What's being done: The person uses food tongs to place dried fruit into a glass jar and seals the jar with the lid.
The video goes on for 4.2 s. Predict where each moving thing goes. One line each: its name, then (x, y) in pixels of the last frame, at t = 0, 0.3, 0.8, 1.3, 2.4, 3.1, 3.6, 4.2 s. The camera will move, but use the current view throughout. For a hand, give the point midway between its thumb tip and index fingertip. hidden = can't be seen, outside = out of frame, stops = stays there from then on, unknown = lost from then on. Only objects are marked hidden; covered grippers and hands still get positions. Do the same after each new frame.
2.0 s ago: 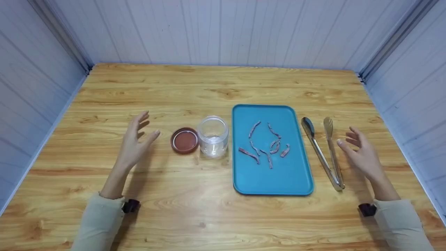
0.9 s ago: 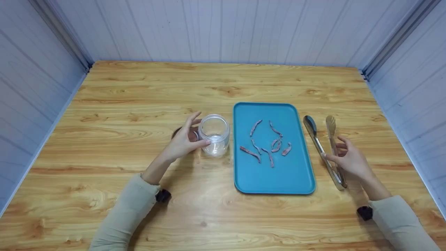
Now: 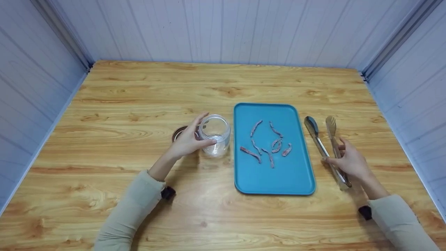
metal food tongs: (330, 151) (334, 151) (339, 145) (340, 140) (320, 135) (300, 137) (298, 137) (296, 138)
right hand: (330, 146) (335, 145) (343, 143) (341, 144) (325, 140) (308, 143) (304, 144) (304, 144)

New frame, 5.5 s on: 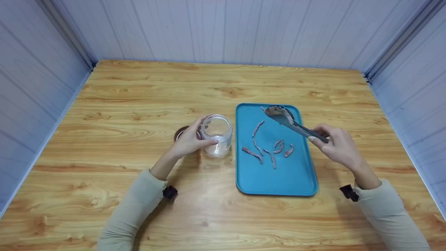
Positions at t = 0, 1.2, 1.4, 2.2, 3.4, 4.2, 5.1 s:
metal food tongs: (297, 127) (255, 125) (251, 126) (264, 120) (293, 123) (289, 123) (286, 120)
dried fruit strip: (267, 112) hidden hidden (219, 149) stops
right hand: (307, 135) (265, 131) (261, 132) (275, 127) (303, 127) (299, 125) (295, 125)

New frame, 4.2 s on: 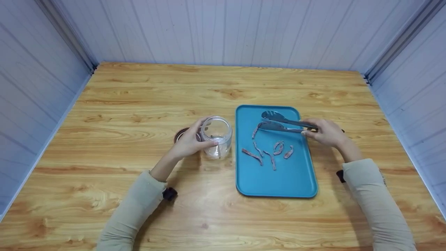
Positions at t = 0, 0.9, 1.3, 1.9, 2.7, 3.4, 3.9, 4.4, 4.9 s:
metal food tongs: (289, 125) (286, 121) (285, 124) (279, 130) (276, 134) (281, 132) (290, 123) (280, 117) (263, 120)
dried fruit strip: (256, 130) (256, 130) (256, 130) (254, 131) (256, 134) (261, 132) (269, 122) (256, 116) (238, 120)
right hand: (298, 127) (295, 126) (293, 130) (288, 135) (284, 138) (290, 136) (300, 128) (291, 122) (275, 124)

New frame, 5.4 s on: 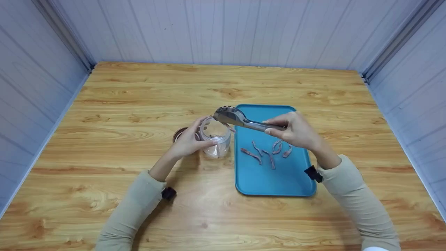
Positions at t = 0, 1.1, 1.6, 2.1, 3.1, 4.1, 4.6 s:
metal food tongs: (251, 123) (282, 127) (293, 146) (294, 161) (290, 164) (292, 162) (297, 155)
thick dried fruit strip: (251, 155) (251, 155) (251, 155) (251, 155) (251, 155) (251, 155) (253, 145)
right hand: (262, 127) (293, 133) (303, 151) (303, 166) (301, 170) (302, 167) (307, 160)

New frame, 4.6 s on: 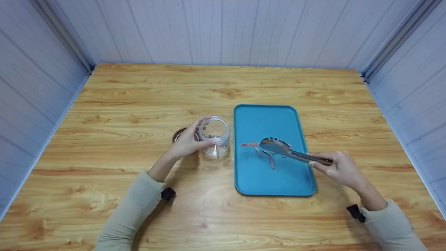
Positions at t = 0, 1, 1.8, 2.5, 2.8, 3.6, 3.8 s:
metal food tongs: (295, 154) (296, 132) (270, 128) (270, 126) (280, 126) (289, 138) (288, 140)
thick dried fruit strip: (252, 144) (248, 122) (223, 121) hidden hidden hidden hidden
right hand: (306, 159) (307, 138) (282, 131) (283, 130) (292, 131) (299, 142) (297, 145)

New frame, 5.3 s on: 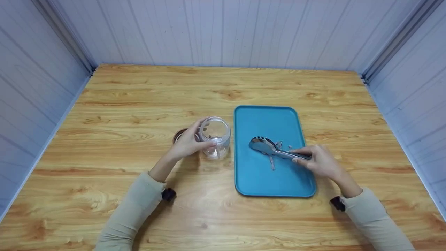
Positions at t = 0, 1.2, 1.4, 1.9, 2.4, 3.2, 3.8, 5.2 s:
metal food tongs: (280, 152) (285, 144) (287, 140) (287, 135) (283, 124) (257, 122) (250, 127) (296, 142)
thin dried fruit strip: (256, 150) (265, 143) (255, 136) (254, 130) (247, 120) (220, 121) hidden hidden
right hand: (289, 155) (295, 149) (296, 145) (298, 139) (294, 129) (269, 126) (261, 130) (307, 147)

